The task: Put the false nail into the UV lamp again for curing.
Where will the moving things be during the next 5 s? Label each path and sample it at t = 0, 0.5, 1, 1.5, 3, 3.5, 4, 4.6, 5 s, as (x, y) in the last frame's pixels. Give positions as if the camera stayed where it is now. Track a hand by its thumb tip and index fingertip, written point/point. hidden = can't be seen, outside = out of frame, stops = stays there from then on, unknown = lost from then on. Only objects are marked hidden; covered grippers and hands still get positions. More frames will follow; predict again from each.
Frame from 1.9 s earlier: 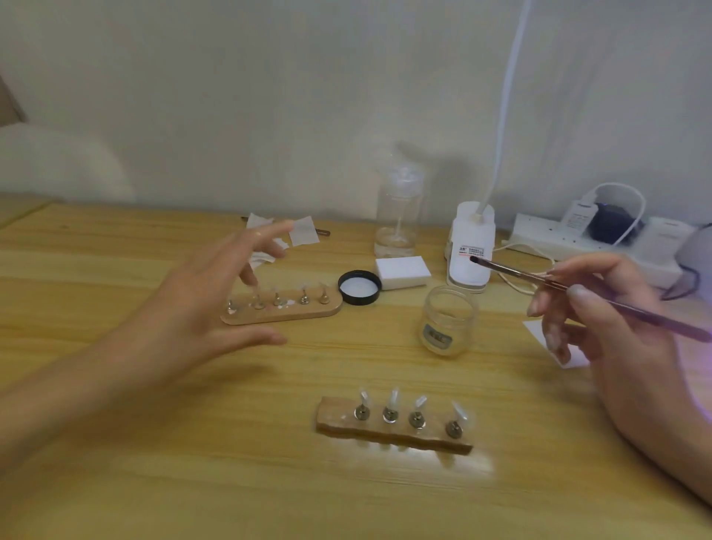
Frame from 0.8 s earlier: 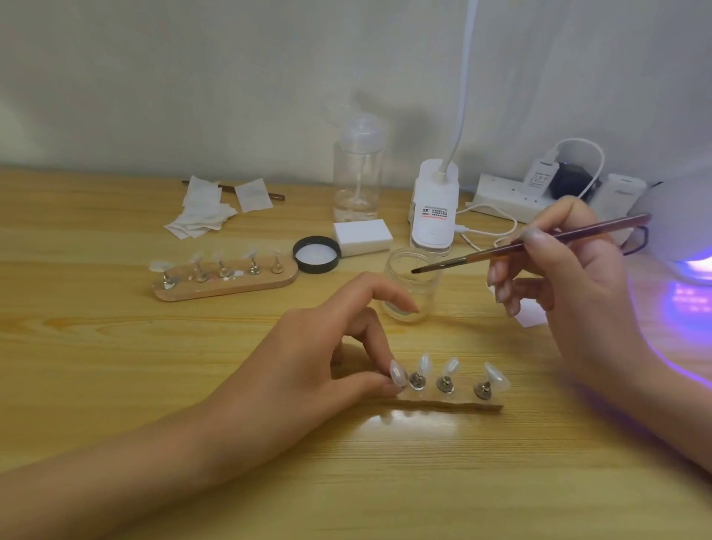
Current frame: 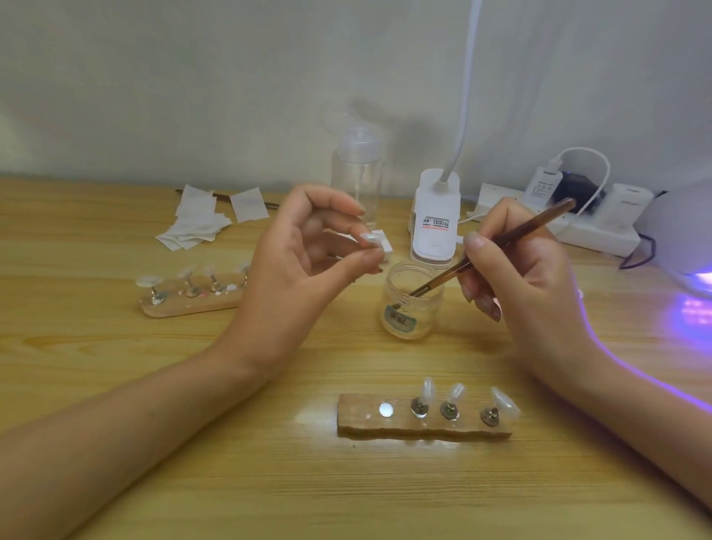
brown-handled nail brush: (489, 249) (496, 250) (507, 242) (503, 241) (493, 249) (496, 244) (501, 247) (503, 245) (494, 247)
false nail on metal holder: (373, 242) (382, 258) (383, 266) (387, 268) (391, 279) stops
left hand: (384, 251)/(365, 211) (389, 262)/(369, 218) (386, 272)/(371, 218) (388, 275)/(365, 198) (384, 277)/(389, 215) (383, 275)/(391, 214) (385, 275)/(389, 215) stops
right hand: (467, 234)/(485, 257) (487, 228)/(499, 252) (515, 215)/(523, 239) (514, 214)/(519, 238) (497, 218)/(509, 244) (506, 216)/(514, 241) (505, 218)/(517, 243) (509, 216)/(519, 243) (503, 217)/(515, 243)

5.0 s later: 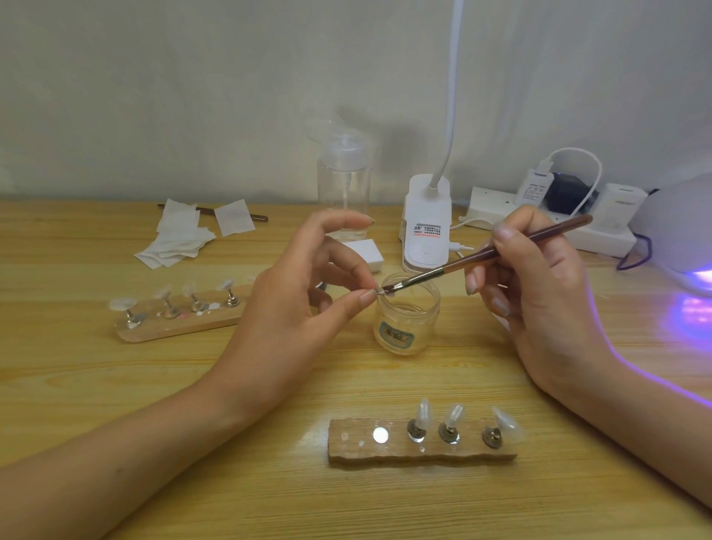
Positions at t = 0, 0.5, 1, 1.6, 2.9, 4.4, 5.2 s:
brown-handled nail brush: (488, 254) (496, 252) (496, 254) (498, 253) (557, 244) (490, 243) (475, 256)
right hand: (496, 222)/(510, 249) (501, 222)/(512, 248) (497, 224)/(503, 248) (502, 225)/(505, 248) (545, 238)/(549, 226) (478, 238)/(444, 238) (486, 232)/(495, 253)

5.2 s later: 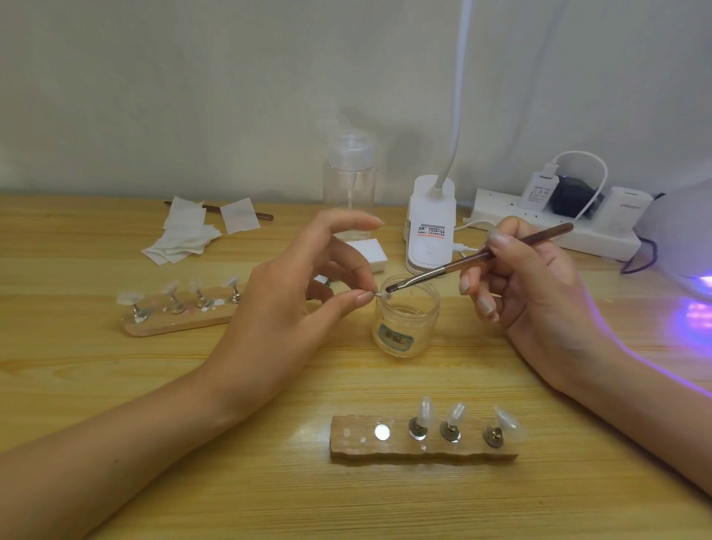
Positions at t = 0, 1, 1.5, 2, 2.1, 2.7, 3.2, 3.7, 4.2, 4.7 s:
brown-handled nail brush: (479, 257) (484, 256) (490, 254) (486, 259) (487, 254) (486, 255) (490, 257) (489, 257) (497, 255) (498, 254)
left hand: (371, 289)/(380, 222) (371, 289)/(380, 228) (373, 291)/(381, 223) (372, 291)/(381, 225) (372, 292)/(381, 225) (374, 292)/(379, 225) (374, 296)/(377, 229) (375, 293)/(380, 234) stops
right hand: (490, 233)/(499, 254) (492, 229)/(501, 254) (489, 226)/(504, 251) (488, 228)/(498, 254) (487, 225)/(502, 251) (490, 227)/(503, 254) (497, 229)/(508, 250) (496, 228)/(506, 252) (501, 232)/(510, 254) (504, 227)/(515, 251)

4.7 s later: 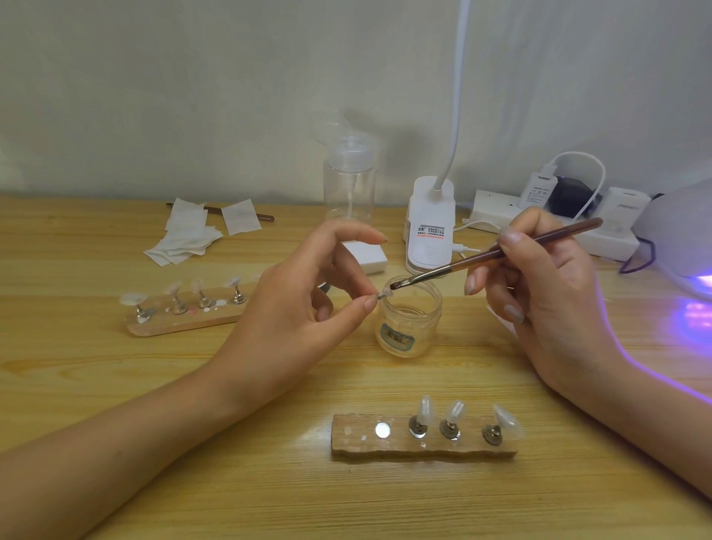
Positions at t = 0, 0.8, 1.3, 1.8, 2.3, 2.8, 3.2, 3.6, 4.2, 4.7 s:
right hand: (503, 227)/(514, 251) (497, 233)/(504, 254) (504, 229)/(511, 250) (487, 230)/(498, 255) (495, 228)/(505, 254) (490, 227)/(500, 254) (496, 227)/(508, 253) (504, 228)/(512, 251) (494, 234)/(500, 255) (496, 233)/(503, 255)

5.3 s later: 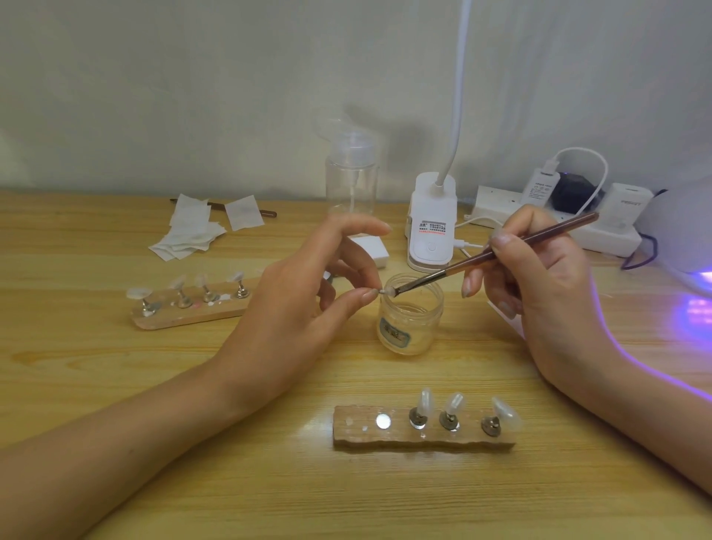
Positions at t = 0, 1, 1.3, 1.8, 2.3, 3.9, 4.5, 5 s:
brown-handled nail brush: (496, 253) (506, 245) (506, 246) (506, 246) (507, 245) (503, 245) (500, 243) (481, 255)
false nail on metal holder: (387, 292) (381, 366) (402, 422) (363, 409) stops
false nail on metal holder: (421, 410) (421, 410) (421, 410) (421, 410) (402, 407) (368, 250) (380, 290) (385, 294)
rectangular wooden nail stand base: (423, 429) (423, 429) (423, 429) (423, 429) (414, 429) (399, 423) stops
left hand: (374, 286)/(386, 228) (397, 384)/(375, 253) (413, 421)/(415, 300) (418, 461)/(412, 305) (422, 429)/(416, 341) (405, 265)/(370, 137) (376, 290)/(376, 226) (379, 295)/(383, 231)
right hand: (495, 228)/(502, 250) (507, 221)/(519, 241) (505, 223)/(517, 240) (506, 224)/(514, 243) (507, 223)/(517, 240) (508, 221)/(513, 242) (513, 220)/(516, 242) (490, 228)/(500, 250)

